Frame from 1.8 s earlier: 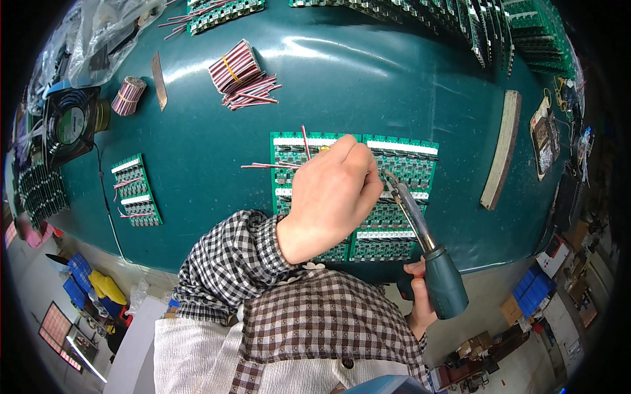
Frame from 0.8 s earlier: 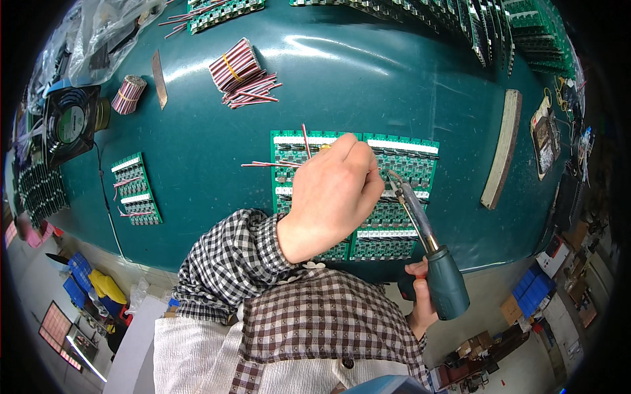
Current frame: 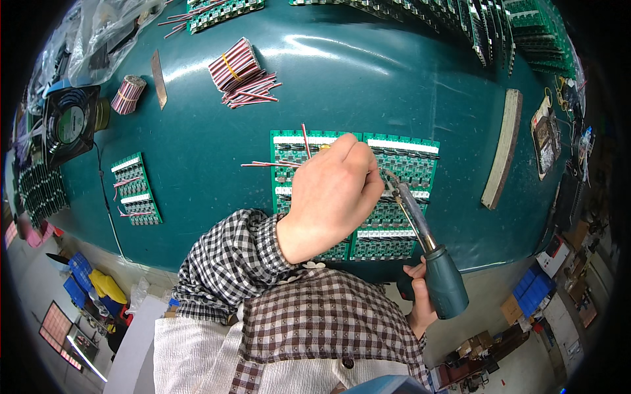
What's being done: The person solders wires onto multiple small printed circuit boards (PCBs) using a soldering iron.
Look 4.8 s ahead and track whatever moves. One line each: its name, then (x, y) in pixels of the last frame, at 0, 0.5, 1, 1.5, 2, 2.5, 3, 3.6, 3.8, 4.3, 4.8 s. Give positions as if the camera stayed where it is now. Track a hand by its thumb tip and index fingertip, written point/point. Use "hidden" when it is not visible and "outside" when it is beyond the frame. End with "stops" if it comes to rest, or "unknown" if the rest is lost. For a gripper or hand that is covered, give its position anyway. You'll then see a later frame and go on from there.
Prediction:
green soldering gun: (444, 274) (443, 274) (442, 274) (444, 276) (460, 271) (461, 274) (468, 274) (467, 267) (469, 270) (471, 271) (464, 274)
red and white wire: (306, 140) (306, 140) (306, 140) (306, 140) (306, 140) (312, 145) (298, 138) (380, 182) (378, 176) stops
right hand: (404, 279)/(423, 260) (404, 280)/(424, 260) (404, 280)/(423, 260) (407, 280)/(424, 261) (433, 276)/(441, 249) (435, 278)/(443, 252) (443, 278)/(449, 253) (443, 270)/(445, 248) (443, 273)/(446, 250) (448, 277)/(453, 249) (438, 282)/(442, 257)

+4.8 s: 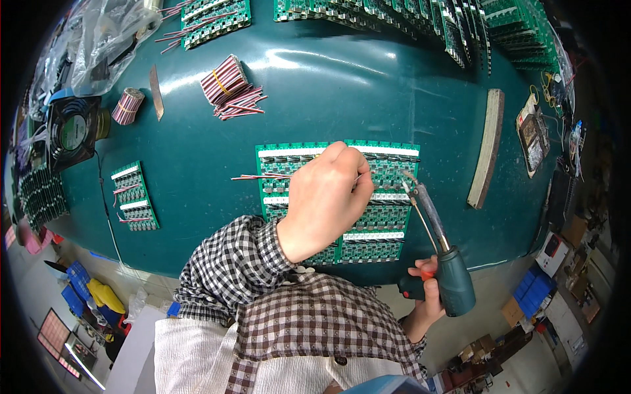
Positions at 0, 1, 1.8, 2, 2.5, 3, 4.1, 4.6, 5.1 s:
green soldering gun: (454, 275) (439, 274) (438, 273) (438, 274) (441, 275) (441, 275) (440, 274) (440, 276) (520, 325)
red and white wire: (359, 177) (359, 178) (361, 177) (360, 177) (361, 177) (363, 178) hidden hidden (341, 177)
right hand: (428, 283)/(431, 259) (399, 279)/(417, 263) (398, 279)/(417, 261) (399, 278)/(418, 261) (403, 279)/(419, 262) (404, 281)/(417, 263) (399, 280)/(418, 263) (404, 279)/(418, 264) (507, 316)/(518, 292)

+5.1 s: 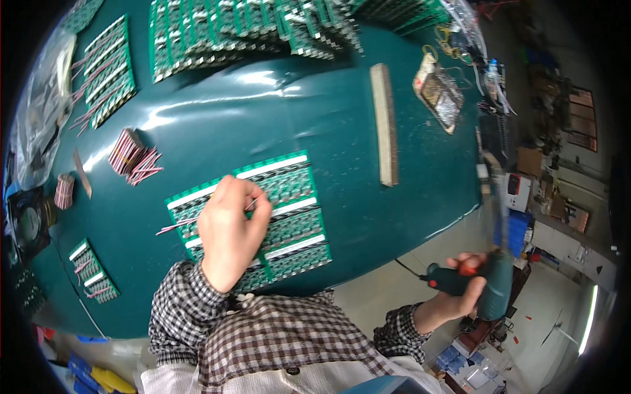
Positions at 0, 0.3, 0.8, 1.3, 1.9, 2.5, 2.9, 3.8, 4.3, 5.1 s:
green soldering gun: (493, 280) (493, 229) (439, 249) (389, 261) (386, 261) (388, 261) (393, 263) (385, 266) stops
red and white wire: (251, 203) (251, 205) (270, 196) hidden hidden hidden hidden hidden hidden hidden
left hand: (260, 198)/(255, 198) (262, 201)/(256, 200) (268, 194)/(263, 192) (270, 200)/(263, 197) stops
right hand: (474, 277)/(479, 249) (480, 203)/(481, 196) (424, 252)/(422, 230) (360, 278)/(363, 249) (360, 276)/(362, 248) (360, 275)/(362, 248) (363, 278)/(366, 249) (348, 284)/(359, 259) stops

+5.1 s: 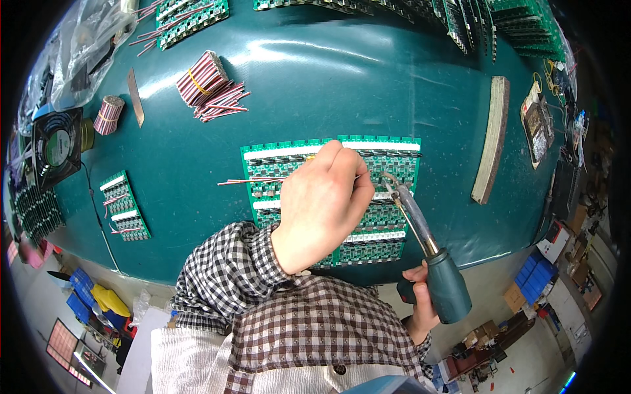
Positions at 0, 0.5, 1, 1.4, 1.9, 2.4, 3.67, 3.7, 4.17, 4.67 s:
green soldering gun: (446, 279) (476, 220) (452, 215) (470, 219) (468, 223) (475, 253) (442, 282) (442, 282) (437, 281) (433, 281)
red and white wire: hidden hidden hidden hidden (241, 99) hidden hidden hidden (350, 182) (350, 182)
left hand: (358, 178)/(355, 172) (342, 199)/(363, 172) (310, 182)/(317, 144) (239, 105)/(234, 102) (238, 107)/(230, 106) (338, 176)/(336, 172) (351, 183)/(350, 181) stops
right hand: (407, 285)/(423, 264) (475, 232)/(456, 205) (445, 215)/(428, 191) (467, 217)/(451, 198) (464, 224)/(447, 204) (466, 258)/(454, 230) (404, 288)/(425, 261) (404, 288)/(424, 262) (398, 285)/(416, 264) (394, 283)/(412, 266)

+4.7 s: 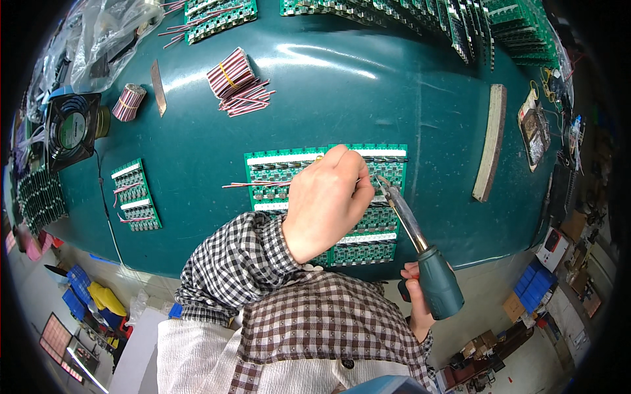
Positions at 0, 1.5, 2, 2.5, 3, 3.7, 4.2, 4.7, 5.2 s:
green soldering gun: (437, 276) (439, 277) (437, 275) (440, 275) (544, 278) (492, 265) (448, 273) (446, 272) (450, 275)
right hand: (399, 278)/(417, 262) (401, 280)/(418, 263) (398, 279)/(415, 264) (400, 280)/(415, 266) (536, 254)/(542, 244) (477, 266)/(478, 243) (412, 281)/(428, 257) (419, 278)/(426, 255) (421, 280)/(429, 256)

